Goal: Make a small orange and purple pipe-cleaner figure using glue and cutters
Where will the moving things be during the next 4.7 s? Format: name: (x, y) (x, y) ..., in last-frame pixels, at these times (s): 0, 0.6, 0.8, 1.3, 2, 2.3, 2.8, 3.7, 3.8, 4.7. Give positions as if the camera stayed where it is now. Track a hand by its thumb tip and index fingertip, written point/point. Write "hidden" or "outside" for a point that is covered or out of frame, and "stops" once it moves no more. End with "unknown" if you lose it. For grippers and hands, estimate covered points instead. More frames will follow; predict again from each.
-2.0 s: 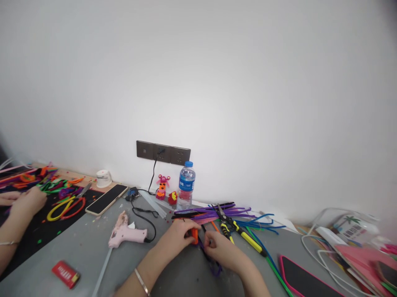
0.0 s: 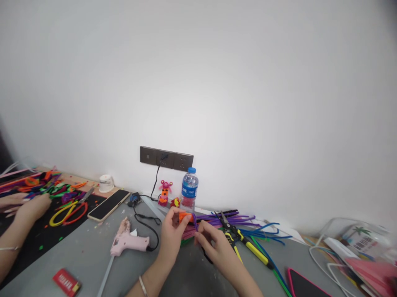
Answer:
orange and purple pipe-cleaner figure: (189, 219) (196, 223) (196, 227) (196, 239) (187, 216) (192, 222) (197, 232) (198, 227) stops
left hand: (190, 215)/(186, 216) (194, 217)/(190, 218) (196, 219)/(193, 222) (200, 236)/(196, 236) (192, 218)/(187, 221) (192, 216)/(189, 218) (198, 226)/(199, 226) (196, 221)/(198, 222) (197, 223)/(198, 223) (197, 227)/(195, 225)
right hand: (196, 232)/(199, 243) (198, 231)/(203, 237) (201, 231)/(203, 234) (209, 229)/(203, 234) (202, 229)/(196, 235) (198, 229)/(195, 240) (204, 227)/(206, 236) (205, 224)/(209, 227) (205, 223)/(209, 226) (203, 225)/(207, 229)

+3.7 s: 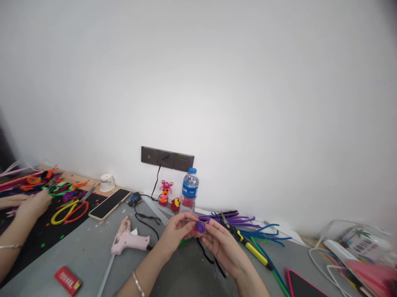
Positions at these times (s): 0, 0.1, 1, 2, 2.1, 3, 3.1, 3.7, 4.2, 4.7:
orange and purple pipe-cleaner figure: (198, 227) (197, 223) (199, 224) (200, 227) (200, 227) (202, 235) (202, 234) (201, 230) (201, 232) (194, 222)
left hand: (196, 222)/(198, 222) (197, 223)/(198, 223) (197, 227)/(195, 225) (201, 232)/(199, 226) (201, 233)/(199, 227) (205, 249)/(200, 229) (205, 247)/(201, 229) (202, 232)/(194, 222) (200, 234)/(196, 226) (198, 224)/(191, 221)

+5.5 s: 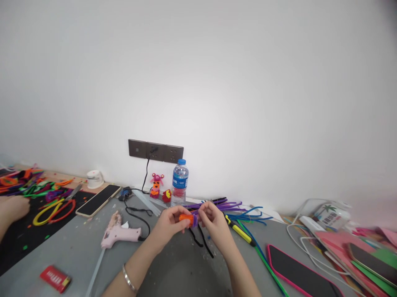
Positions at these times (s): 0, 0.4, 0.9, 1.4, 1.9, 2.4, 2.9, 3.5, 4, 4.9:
orange and purple pipe-cleaner figure: (189, 219) (181, 209) (182, 210) (185, 214) (193, 235) (189, 215) (188, 216) (183, 206) (187, 210) (188, 214)
left hand: (191, 219)/(190, 216) (183, 208)/(180, 205) (183, 207)/(179, 208) (189, 214)/(182, 214) (197, 237)/(194, 233) (187, 212)/(185, 211) (186, 211)/(184, 207) (182, 206)/(178, 206) (186, 211)/(183, 208) (188, 214)/(186, 212)
right hand: (198, 208)/(200, 213) (195, 230)/(186, 231) (196, 211)/(200, 214) (196, 214)/(194, 215) (200, 211)/(199, 215) (198, 209)/(197, 208) (193, 213)/(195, 197) (203, 205)/(207, 197) (193, 212)/(191, 209) (194, 215)/(192, 212)

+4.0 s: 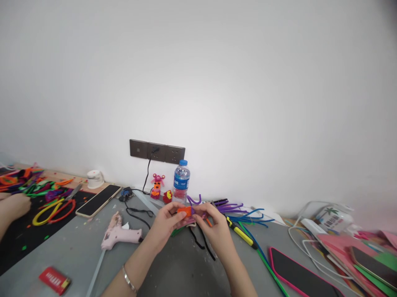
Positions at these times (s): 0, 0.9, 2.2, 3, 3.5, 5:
orange and purple pipe-cleaner figure: (188, 211) (190, 215) (189, 215) (194, 231) (190, 221) (185, 213)
left hand: (187, 212)/(184, 209) (189, 216)/(188, 213) (189, 215)/(186, 212) (195, 224)/(193, 224) (190, 219)/(185, 219) (183, 214)/(184, 216)
right hand: (195, 214)/(192, 211) (196, 216)/(193, 214) (194, 216)/(193, 214) (204, 208)/(203, 214) (204, 210)/(204, 216) (192, 212)/(193, 218)

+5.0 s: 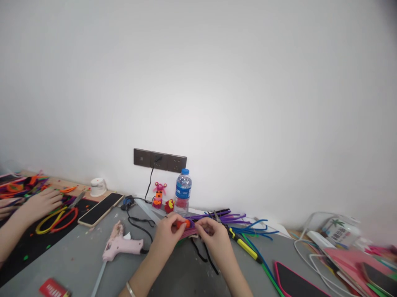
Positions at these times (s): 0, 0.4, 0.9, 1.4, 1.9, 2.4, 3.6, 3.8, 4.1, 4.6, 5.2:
orange and purple pipe-cleaner figure: (187, 224) (190, 220) (193, 231) (194, 245) (190, 240) (187, 230) (190, 238) (195, 232) (197, 229) (194, 234) (192, 237)
left hand: (185, 224)/(187, 226) (187, 220)/(185, 220) (191, 224)/(190, 225) (194, 243)/(194, 242) (190, 240)/(191, 240) (191, 228)/(187, 222) (188, 222)/(193, 228) (191, 235)/(194, 214) (198, 249)/(197, 216) (197, 247)/(195, 219) (199, 255)/(198, 222)
right hand: (194, 223)/(195, 229) (189, 227)/(192, 235) (199, 226)/(200, 232) (195, 234)/(196, 237) (195, 237)/(194, 240) (193, 231)/(192, 235) (191, 241)/(189, 230) (196, 234)/(191, 218) (199, 230)/(196, 220) (197, 234)/(193, 225) (196, 236)/(188, 223)

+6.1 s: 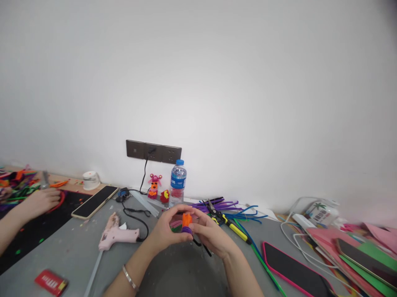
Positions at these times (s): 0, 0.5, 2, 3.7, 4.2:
orange and purple pipe-cleaner figure: (187, 224) (191, 214) (183, 210) (179, 208) (185, 213)
left hand: (193, 239)/(191, 210) (189, 225)/(190, 210) (185, 212)/(186, 207) (185, 212)/(181, 211) (190, 218)/(184, 215)
right hand: (188, 226)/(183, 211) (192, 212)/(193, 210) (187, 210)/(187, 210) (162, 231)/(157, 234) (120, 240)/(119, 228)

